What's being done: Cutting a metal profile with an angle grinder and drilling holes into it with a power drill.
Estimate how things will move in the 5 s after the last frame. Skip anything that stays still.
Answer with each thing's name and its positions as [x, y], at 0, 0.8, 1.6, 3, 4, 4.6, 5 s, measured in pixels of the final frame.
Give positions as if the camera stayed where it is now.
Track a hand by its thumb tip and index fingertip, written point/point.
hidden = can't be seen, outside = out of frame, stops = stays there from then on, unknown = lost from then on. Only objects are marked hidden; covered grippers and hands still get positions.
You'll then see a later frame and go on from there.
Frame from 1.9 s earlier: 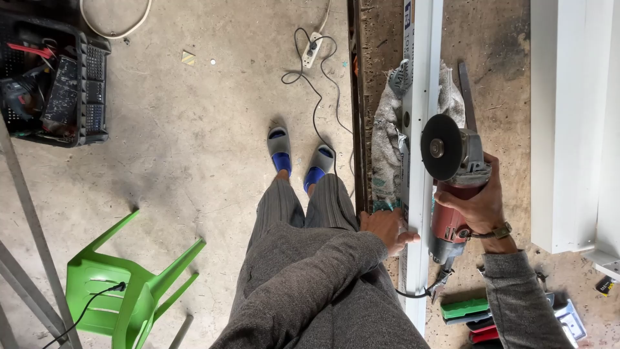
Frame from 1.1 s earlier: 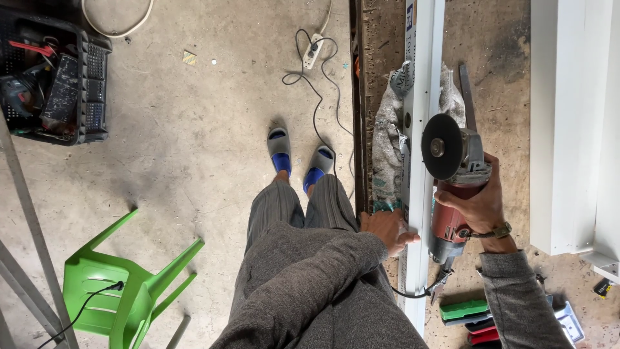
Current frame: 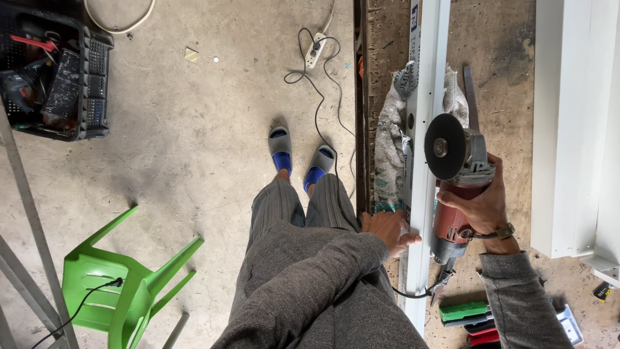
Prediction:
right hand: [422, 197]/[464, 154] [422, 198]/[464, 154] [423, 198]/[464, 153] [423, 199]/[464, 155] [443, 201]/[477, 159] stops

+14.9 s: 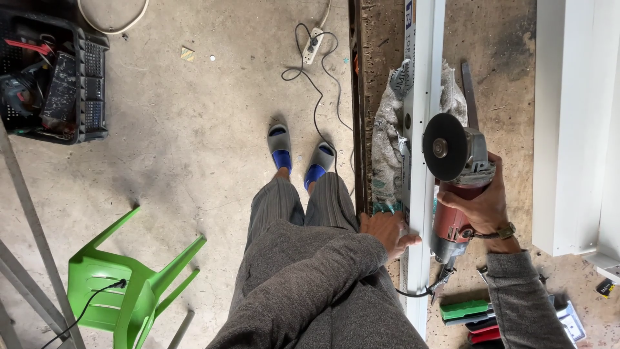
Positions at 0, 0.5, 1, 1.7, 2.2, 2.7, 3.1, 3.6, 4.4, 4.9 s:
red angle grinder with black disc: [462, 184] [475, 184] [469, 183] stops

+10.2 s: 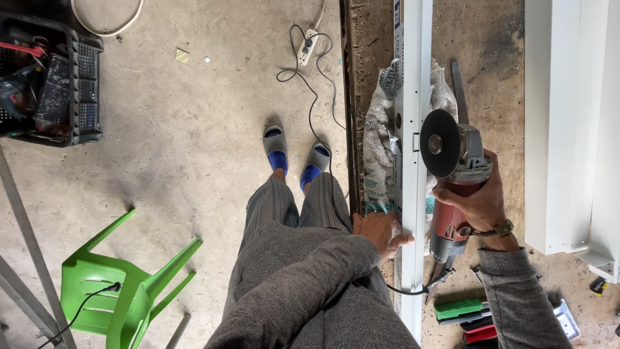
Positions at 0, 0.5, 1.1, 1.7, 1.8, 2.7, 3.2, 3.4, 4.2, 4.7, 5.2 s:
right hand: [421, 197]/[458, 154] [427, 195]/[463, 153] [421, 197]/[459, 153] [437, 197]/[469, 157] [436, 197]/[469, 157] [436, 197]/[467, 156] [436, 198]/[466, 157] [436, 197]/[467, 157] [437, 199]/[466, 156] [441, 198]/[474, 153] [439, 195]/[472, 153]

